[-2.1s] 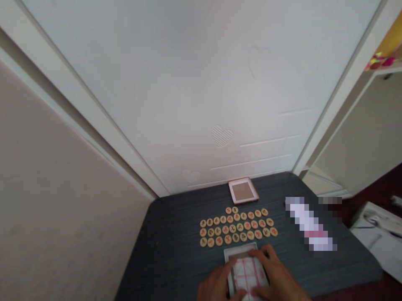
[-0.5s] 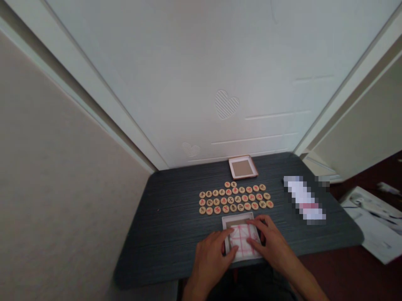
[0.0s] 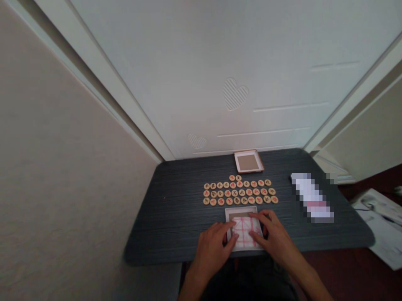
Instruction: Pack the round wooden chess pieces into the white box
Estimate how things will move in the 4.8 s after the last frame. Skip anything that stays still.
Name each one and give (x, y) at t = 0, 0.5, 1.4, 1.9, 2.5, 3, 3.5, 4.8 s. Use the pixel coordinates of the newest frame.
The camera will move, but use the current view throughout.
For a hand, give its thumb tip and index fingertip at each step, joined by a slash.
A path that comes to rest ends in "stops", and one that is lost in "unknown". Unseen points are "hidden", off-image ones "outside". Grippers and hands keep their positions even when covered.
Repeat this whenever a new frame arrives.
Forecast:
round wooden chess piece with black character: (214, 194) (214, 194) (214, 194) (214, 194) (215, 193) (215, 191) hidden (237, 212)
left hand: (235, 236)/(236, 225) (234, 233)/(235, 223) (212, 209)/(214, 202) (213, 196)/(215, 193) (215, 194)/(213, 194) (216, 194)/(210, 189) unknown
right hand: (254, 232)/(250, 217) (264, 228)/(258, 220) (271, 228)/(264, 224) (282, 218)/(278, 220) (297, 220)/(292, 221) (308, 208)/(303, 211) (327, 194)/(315, 192) (265, 187)/(259, 185)

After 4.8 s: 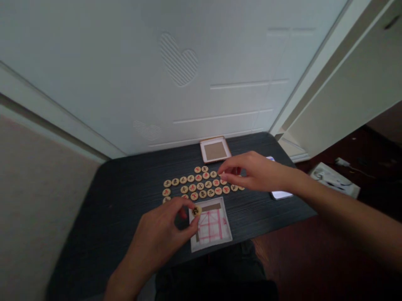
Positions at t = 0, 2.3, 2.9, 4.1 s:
round wooden chess piece with black character: (197, 212) (228, 162) (204, 187) (197, 211)
right hand: (223, 180)/(218, 178) (228, 165)/(223, 163) (210, 189)/(205, 186) (199, 214)/(194, 210)

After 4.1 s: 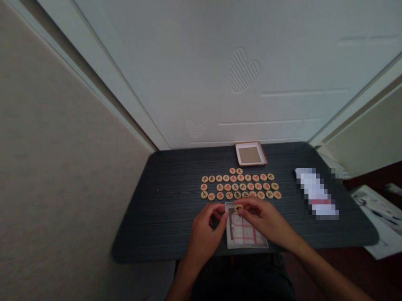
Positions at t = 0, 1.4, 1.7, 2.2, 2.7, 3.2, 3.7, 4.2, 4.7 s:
round wooden chess piece with black character: (238, 208) (229, 210) stops
left hand: (225, 215)/(227, 210) (224, 220)/(226, 212) (224, 220)/(226, 213) (224, 219)/(226, 212) (225, 218)/(226, 212) (211, 204)/(212, 201) (211, 187)/(212, 184) (239, 171)/(238, 170) (242, 171)/(237, 170)
right hand: (239, 211)/(234, 206) (234, 214)/(228, 210) (234, 213)/(230, 212) (252, 212)/(248, 211) (259, 210)/(252, 205) (275, 208)/(270, 204) (276, 207)/(272, 202) stops

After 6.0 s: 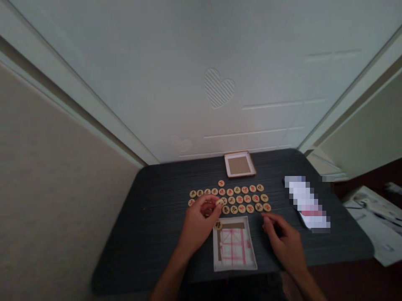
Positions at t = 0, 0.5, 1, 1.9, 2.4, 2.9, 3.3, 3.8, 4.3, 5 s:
round wooden chess piece with black character: (220, 203) (220, 229) (221, 238) (218, 236) stops
left hand: (222, 205)/(220, 201) (219, 234)/(216, 235) (212, 244)/(214, 241) (212, 244)/(215, 241) (214, 242)/(214, 242) (206, 238)/(210, 242) (208, 235)/(212, 239) (209, 231)/(205, 230) (202, 226)/(195, 225) (195, 216)/(194, 216)
right hand: (267, 221)/(263, 216) (230, 239)/(226, 230) (224, 241)/(222, 240) (220, 235)/(219, 238) (241, 222)/(239, 228) (213, 213)/(214, 220) (230, 206)/(229, 211) (290, 217)/(284, 220) (299, 204)/(292, 208) (230, 201)/(229, 206)

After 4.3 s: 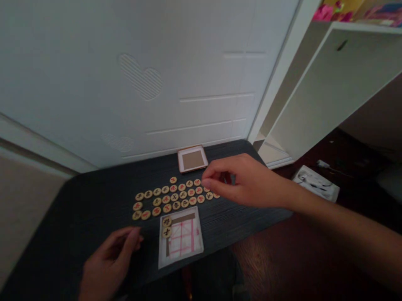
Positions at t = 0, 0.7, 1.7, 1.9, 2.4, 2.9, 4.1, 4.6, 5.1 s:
round wooden chess piece with black character: (175, 197) (175, 197) (175, 197) (175, 197) (175, 199) (171, 199) (180, 226) (178, 226) (181, 223)
left hand: (140, 231)/(136, 232) (133, 222)/(135, 221) (135, 211)/(136, 208) (152, 204)/(155, 201) (143, 216)/(147, 213) (142, 239)/(147, 237) (151, 243)/(157, 238) (151, 245)/(157, 240) (154, 242)/(158, 235)
right hand: (204, 185)/(204, 190) (166, 197)/(168, 202) (171, 191)/(173, 193) (174, 190)/(174, 191) (172, 201)/(175, 197) (169, 203)/(169, 199) (181, 232)/(175, 232) (175, 226)/(174, 231) (177, 223)/(177, 229)

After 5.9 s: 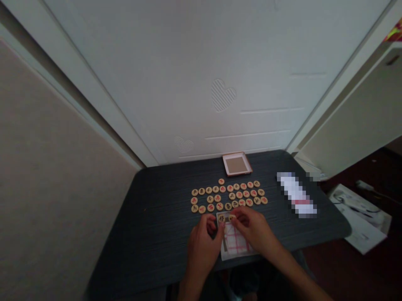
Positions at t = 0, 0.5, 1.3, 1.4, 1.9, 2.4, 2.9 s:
right hand: (234, 219)/(231, 217) (234, 222)/(231, 221) (233, 220)/(230, 221) (234, 220)/(230, 220) (232, 226)/(226, 222) (235, 226)/(228, 226) (232, 223)/(229, 225)

